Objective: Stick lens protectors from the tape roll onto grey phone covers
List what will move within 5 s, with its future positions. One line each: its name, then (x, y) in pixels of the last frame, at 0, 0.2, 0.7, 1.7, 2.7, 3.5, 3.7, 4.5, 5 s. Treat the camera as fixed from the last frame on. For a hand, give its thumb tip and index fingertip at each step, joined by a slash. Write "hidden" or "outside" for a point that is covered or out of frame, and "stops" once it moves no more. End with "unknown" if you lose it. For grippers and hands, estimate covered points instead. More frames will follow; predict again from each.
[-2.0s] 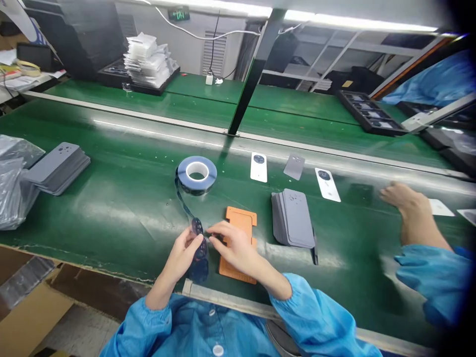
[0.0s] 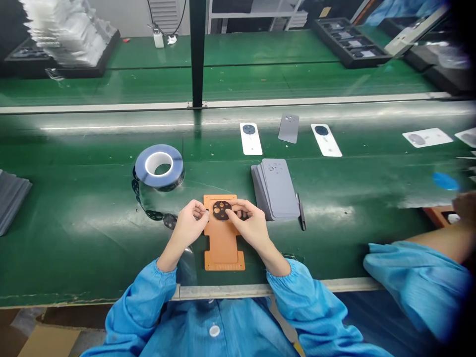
grey and white phone cover: (280, 188) (280, 188) (280, 188) (280, 188) (280, 188) (285, 186) (276, 208) (223, 235) (221, 233)
left hand: (209, 213)/(205, 212) (211, 213)/(207, 212) (211, 213)/(208, 213) (212, 212)/(208, 212) (212, 215)/(208, 213) (199, 240)/(199, 231) (198, 242)/(194, 225) (213, 248)/(206, 227) (212, 247)/(206, 227)
right hand: (228, 211)/(227, 204) (228, 212)/(225, 206) (229, 211)/(225, 207) (229, 210)/(227, 205) (231, 211)/(231, 206) (286, 168)/(292, 151) (285, 185)/(292, 157) (229, 220)/(219, 206) (227, 226)/(219, 206)

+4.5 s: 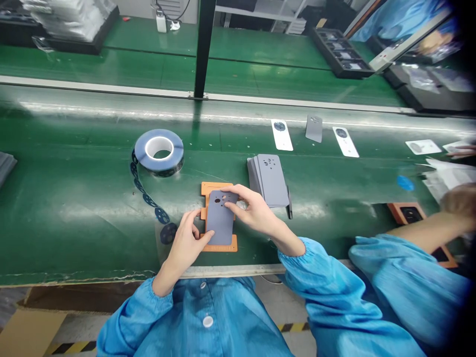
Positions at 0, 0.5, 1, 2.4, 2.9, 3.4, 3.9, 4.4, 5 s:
clear tape strip with black discs: (160, 213) (160, 213) (160, 213) (160, 213) (165, 218) (173, 219) (179, 222) (176, 216) (152, 205)
round black lens protector: (169, 233) (169, 233) (169, 233) hidden (171, 236) (185, 235) (186, 234) (184, 235) (212, 200)
grey and white phone cover: (220, 217) (218, 216) (216, 216) (195, 216) (262, 131) stops
left hand: (209, 230)/(203, 211) (208, 230)/(203, 211) (207, 231)/(203, 212) (194, 214)/(190, 199) (160, 220)/(148, 207) (171, 220)/(175, 231) (174, 221)/(175, 234) (176, 220)/(178, 229) (172, 210)/(164, 203)
right hand: (227, 203)/(219, 190) (223, 211)/(217, 192) (216, 214)/(210, 195) (210, 225)/(207, 203) (233, 141)/(233, 133) (180, 244)/(172, 231) (184, 243)/(182, 229) (184, 241)/(185, 232) (216, 197)/(218, 193)

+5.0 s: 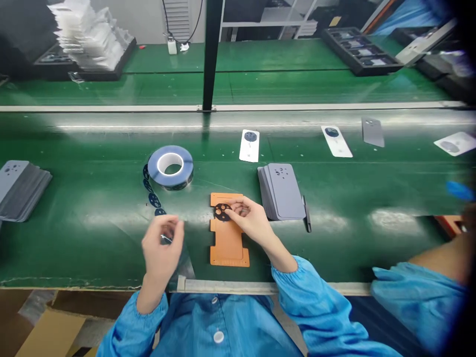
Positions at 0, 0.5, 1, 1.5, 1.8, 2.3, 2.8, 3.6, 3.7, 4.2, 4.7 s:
grey and white phone cover: (286, 190) (286, 190) (286, 190) (286, 190) (286, 190) (286, 190) (288, 191) (232, 230) stops
left hand: (181, 222)/(174, 216) (218, 210)/(215, 209) (219, 209)/(215, 209) (220, 210)/(215, 210) (220, 210)/(215, 210) (220, 210)/(215, 210) (215, 215)/(215, 211) (225, 233)/(215, 200) (226, 236)/(215, 200) (221, 233)/(214, 200) (220, 233)/(213, 200)
right hand: (226, 210)/(227, 205) (232, 205)/(232, 201) (233, 206)/(232, 201) (235, 204)/(236, 197) (238, 206)/(239, 198) (247, 209)/(241, 199) (283, 179)/(287, 162) (232, 217)/(232, 204) (232, 217)/(232, 203) (230, 218)/(225, 200) (236, 224)/(222, 209)

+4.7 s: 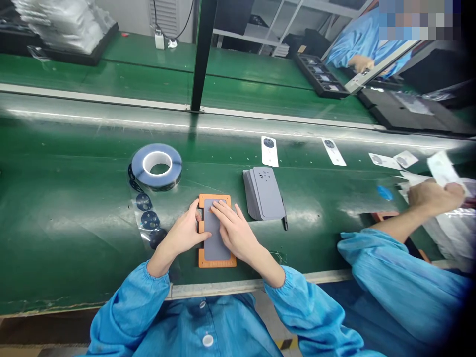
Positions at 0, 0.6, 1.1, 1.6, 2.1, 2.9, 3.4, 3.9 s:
clear tape strip with black discs: (149, 219) (149, 219) (149, 219) (155, 218) (169, 223) (155, 210) stops
round black lens protector: hidden hidden hidden (163, 244) (174, 235) (218, 222) (217, 214) (216, 211)
grey and white phone cover: (216, 230) (202, 231) (211, 174) (218, 149) stops
left hand: (209, 234)/(202, 201) (197, 203)/(199, 211) (172, 194)/(169, 186) (153, 212)/(152, 212) (162, 206)/(167, 214) (168, 214)/(163, 210) (202, 212)/(200, 213) (207, 211)/(203, 213)
right hand: (224, 225)/(211, 210) (225, 244)/(219, 224) (220, 181)/(218, 171) (214, 177)/(212, 172) (173, 227)/(166, 213) (224, 228)/(227, 230) (222, 218)/(221, 209) (220, 212)/(219, 205)

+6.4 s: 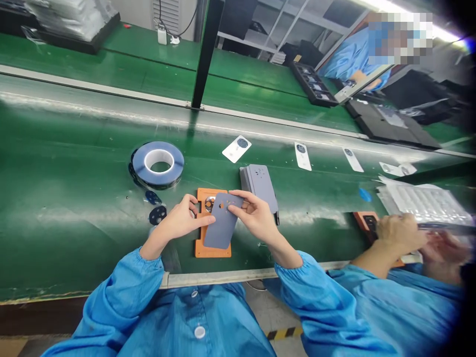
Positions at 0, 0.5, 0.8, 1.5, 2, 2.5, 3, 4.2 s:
clear tape strip with black discs: (154, 201) (154, 201) (154, 201) (154, 201) (154, 201) (154, 201) (164, 214) (151, 208)
round black lens protector: (158, 214) (158, 214) (158, 214) (158, 214) (158, 214) (161, 216) (164, 218) (203, 217)
grey and white phone cover: (222, 220) (215, 221) (215, 220) (217, 220) (201, 219) (209, 153) (241, 139) (241, 139)
left hand: (210, 220)/(199, 205) (208, 228)/(199, 214) (207, 227)/(199, 215) (208, 216)/(198, 212) (200, 196)/(197, 202) (169, 185)/(169, 182) (164, 219)/(163, 218) (157, 210)/(145, 207)
right hand: (228, 207)/(227, 195) (222, 210)/(215, 193) (219, 215)/(210, 198) (226, 218)/(223, 205) (221, 228)/(216, 211) (220, 163)/(218, 152) (212, 169)/(209, 163) (211, 211)/(208, 215)

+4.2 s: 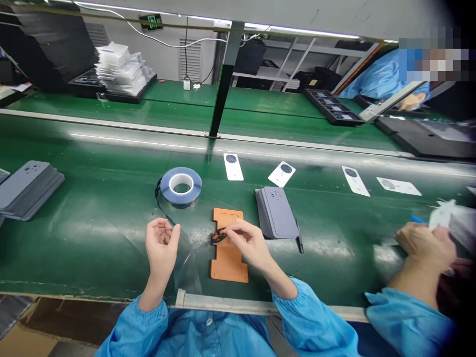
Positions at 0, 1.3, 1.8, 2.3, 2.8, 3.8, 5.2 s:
round black lens protector: (219, 236) (230, 224) (230, 223) (229, 225) (229, 225) hidden hidden
grey and white phone cover: (280, 211) (280, 211) (280, 211) (280, 211) (279, 238) (233, 242) (229, 243)
left hand: (178, 226)/(169, 223) (220, 224)/(217, 223) (220, 225)/(217, 223) (218, 227)/(215, 225) (223, 221)/(214, 227) (225, 247)/(213, 236) (224, 231)/(212, 234)
right hand: (226, 230)/(223, 234) (235, 224)/(238, 215) (238, 223)/(238, 216) (274, 197)/(275, 185) (280, 211)/(281, 197) (236, 224)/(236, 216) (238, 244)/(235, 230)

